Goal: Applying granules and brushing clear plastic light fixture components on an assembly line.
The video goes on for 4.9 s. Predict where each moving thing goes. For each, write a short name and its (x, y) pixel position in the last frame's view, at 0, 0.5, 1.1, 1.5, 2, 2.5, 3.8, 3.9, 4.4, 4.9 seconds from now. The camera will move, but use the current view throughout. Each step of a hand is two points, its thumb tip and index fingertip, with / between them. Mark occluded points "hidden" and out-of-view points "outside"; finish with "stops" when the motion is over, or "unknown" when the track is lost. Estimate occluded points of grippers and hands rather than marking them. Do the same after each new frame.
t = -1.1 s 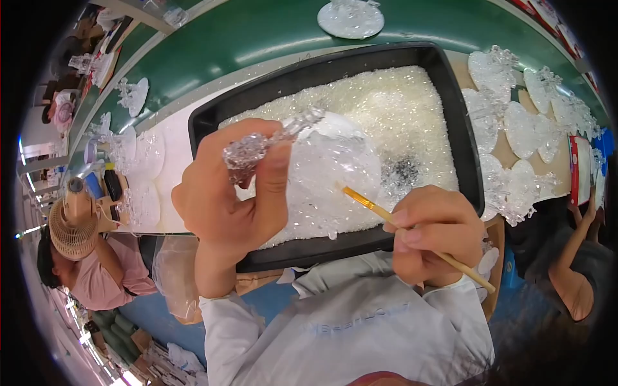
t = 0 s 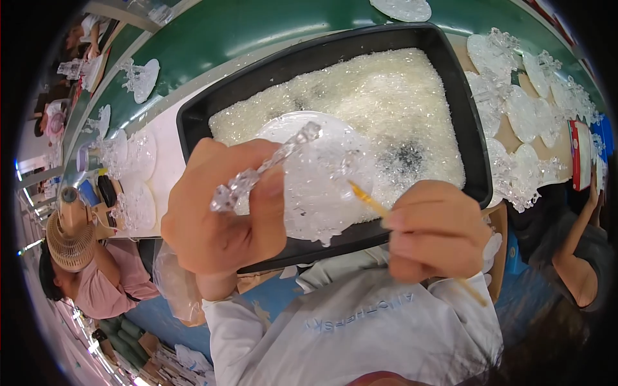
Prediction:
clear plastic ornament with round base: (304, 174) (304, 183) (310, 203) (305, 212) (307, 217) (307, 217) (320, 221) (314, 223) (303, 222) (241, 204)
small wooden brush with gold ferrule: (415, 241) (440, 225) (425, 232) (411, 240) (411, 241) (412, 243) (435, 244) (459, 246) (367, 250) (500, 33)
left hand: (275, 159)/(261, 145) (264, 219)/(254, 208) (293, 274)/(271, 266) (299, 267)/(287, 278) (295, 267)/(295, 279) (303, 270)/(301, 275) (315, 271)/(308, 275) (316, 272)/(312, 276) (320, 282)/(326, 292) (263, 252)/(242, 257)
right hand: (380, 238)/(393, 229) (418, 225)/(427, 226) (398, 242)/(406, 231) (390, 243)/(395, 238) (386, 242)/(393, 235) (385, 242)/(390, 236) (401, 250)/(409, 242) (412, 252)/(421, 240) (361, 232)/(355, 213) (433, 39)/(460, 70)

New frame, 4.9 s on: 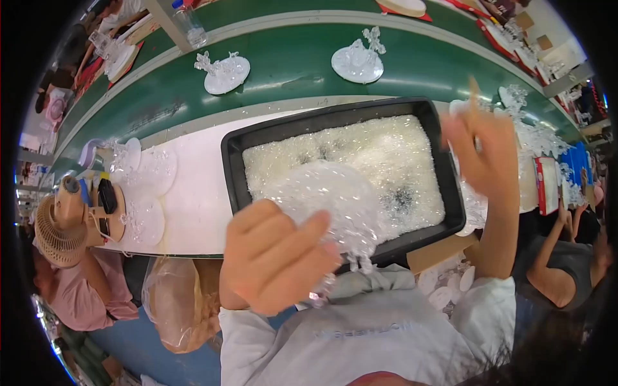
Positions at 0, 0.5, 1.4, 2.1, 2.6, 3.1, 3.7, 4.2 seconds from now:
clear plastic ornament with round base: (323, 212) (326, 216) (280, 202) (214, 235) (238, 237) (337, 184) stops
small wooden brush with gold ferrule: (475, 116) (384, 50) (275, 14) (337, 129) (456, 226) (425, 237) (417, 247) (410, 247)
clear plastic ornament with round base: (357, 61) (388, 59) (396, 187) stops
clear plastic ornament with round base: (225, 73) (225, 73) (281, 61) (301, 160) (317, 237) stops
left hand: (330, 251)/(327, 248) (337, 242)/(338, 230) (231, 174)/(226, 174) (127, 190)/(127, 178) (150, 203)/(146, 190) (276, 171)/(264, 158) (271, 178)/(254, 163) (291, 170)/(274, 159)
right hand: (437, 121)/(449, 138) (394, 34)/(404, 34) (272, 43)/(282, 24) (322, 147)/(325, 135) (403, 223)/(388, 203) (410, 240)/(421, 235) (401, 249)/(412, 244) (397, 246)/(407, 244)

